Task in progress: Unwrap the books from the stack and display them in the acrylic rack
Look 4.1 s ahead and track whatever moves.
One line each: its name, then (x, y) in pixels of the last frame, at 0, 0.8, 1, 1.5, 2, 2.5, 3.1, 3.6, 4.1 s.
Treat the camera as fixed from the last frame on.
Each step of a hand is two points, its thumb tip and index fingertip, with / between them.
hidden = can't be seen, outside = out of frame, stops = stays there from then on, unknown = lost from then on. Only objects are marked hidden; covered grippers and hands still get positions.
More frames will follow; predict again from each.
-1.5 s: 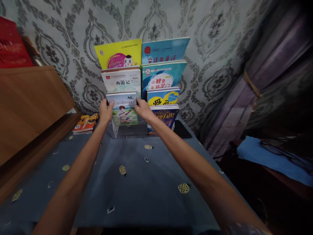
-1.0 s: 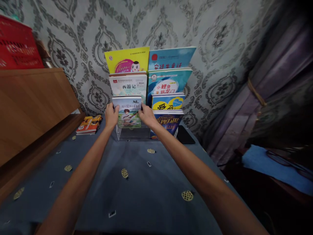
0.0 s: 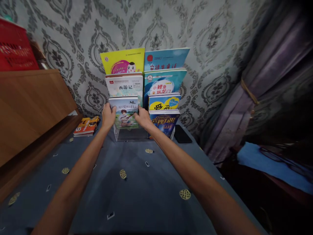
left hand: (114, 107)/(113, 108) (106, 142)/(108, 138) (110, 144)/(113, 136) (114, 146)/(116, 137) (114, 146)/(116, 138) (114, 146)/(116, 139) (114, 146)/(116, 139) (114, 145)/(115, 138) (111, 117)/(111, 112)
right hand: (136, 113)/(135, 110) (133, 162)/(130, 155) (134, 162)/(130, 155) (149, 152)/(146, 148) (154, 149)/(152, 146) (154, 149)/(151, 146) (154, 150)/(151, 145) (154, 150)/(150, 146) (135, 126)/(138, 114)

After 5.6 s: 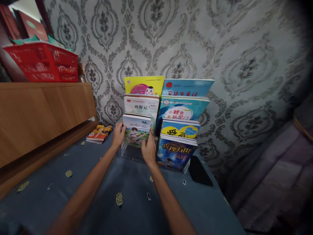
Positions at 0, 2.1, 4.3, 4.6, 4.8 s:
orange paperback with historical figures: (99, 133) (99, 132) (99, 151) (101, 158) (106, 163)
left hand: (124, 126)/(127, 125) (104, 138)/(101, 139) (101, 142)/(98, 140) (100, 148)/(95, 148) (101, 153)/(96, 152)
right hand: (144, 140)/(150, 129) (57, 228)/(70, 192) (110, 198)/(104, 194) (112, 197)/(107, 193) (118, 192)/(114, 186)

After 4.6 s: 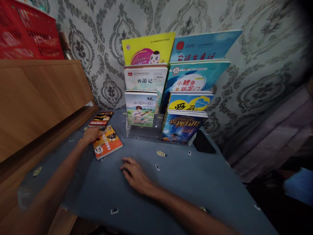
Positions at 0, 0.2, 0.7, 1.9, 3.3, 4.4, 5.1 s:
orange paperback with historical figures: (107, 141) (113, 145) (127, 153) (129, 154) (136, 156) stops
left hand: (105, 132)/(99, 132) (106, 136)/(101, 136) (117, 147)/(113, 146) (120, 144)/(122, 139) (124, 153)/(128, 147) (129, 141)/(132, 141) (136, 143)/(145, 143)
right hand: (125, 172)/(120, 169) (130, 167)/(125, 163) (147, 154)/(147, 158) (145, 169)/(143, 159) (148, 150)/(145, 143) stops

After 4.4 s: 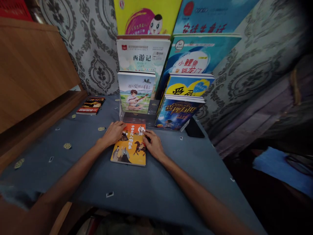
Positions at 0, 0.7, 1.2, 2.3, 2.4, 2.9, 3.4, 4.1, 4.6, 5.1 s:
orange paperback with historical figures: (130, 143) (130, 143) (130, 143) (130, 143) (130, 143) (130, 143) (130, 143) (130, 142) (123, 143) (120, 143)
left hand: (123, 129)/(126, 129) (131, 130)/(140, 130) (130, 127)/(138, 128) (129, 126)/(135, 126) (129, 127)/(136, 127) (134, 130)/(142, 128) (136, 139)/(145, 139) (136, 162)/(147, 160) (133, 171)/(130, 171) (134, 151)/(131, 145)
right hand: (144, 137)/(140, 132) (144, 137)/(139, 131) (144, 137)/(140, 132) (144, 137)/(139, 131) (144, 137)/(139, 131) (145, 138)/(142, 130) (148, 135)/(146, 126) (147, 136)/(143, 129) (145, 136)/(141, 133) (146, 139)/(142, 139)

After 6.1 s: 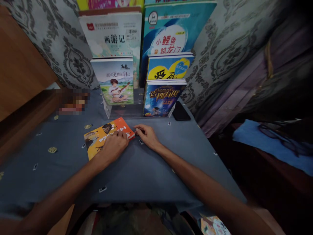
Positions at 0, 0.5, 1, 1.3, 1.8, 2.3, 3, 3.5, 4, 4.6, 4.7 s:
orange paperback with historical figures: (108, 137) (108, 136) (109, 136) (109, 136) (109, 141) (112, 143) (112, 137) stops
left hand: (127, 139)/(123, 138) (126, 137)/(123, 139) (123, 137)/(121, 137) (127, 139)/(125, 139) (104, 135)/(103, 128) (102, 142)/(100, 143) (113, 142)/(111, 138) (118, 155)/(119, 145) (117, 153)/(120, 146) (114, 151)/(120, 146) (113, 152)/(120, 146)
right hand: (136, 129)/(132, 128) (137, 128)/(132, 127) (139, 127)/(133, 125) (136, 131)/(130, 129) (132, 139)/(128, 137) (121, 134)/(119, 126) (122, 127)/(121, 121) (122, 128)/(120, 121) (125, 143)/(119, 137) (126, 145)/(118, 144) (126, 146)/(118, 146)

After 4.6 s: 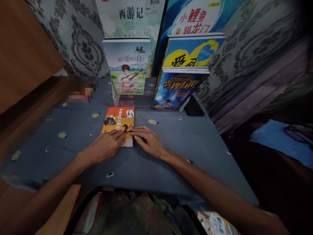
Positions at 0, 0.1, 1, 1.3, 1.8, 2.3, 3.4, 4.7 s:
orange paperback with historical figures: (118, 126) (118, 126) (117, 126) (118, 126) (118, 127) (117, 127) (118, 125) (140, 133)
left hand: (121, 141)/(128, 136) (121, 142)/(128, 137) (123, 141)/(127, 136) (115, 121)/(116, 113) (114, 116)/(112, 109) (114, 116)/(113, 109) unknown
right hand: (134, 136)/(126, 135) (134, 137)/(127, 136) (133, 149)/(128, 148) (130, 144)/(125, 143) (123, 118)/(123, 110) (123, 138)/(125, 123) (125, 144)/(132, 118) (142, 123)/(139, 120)

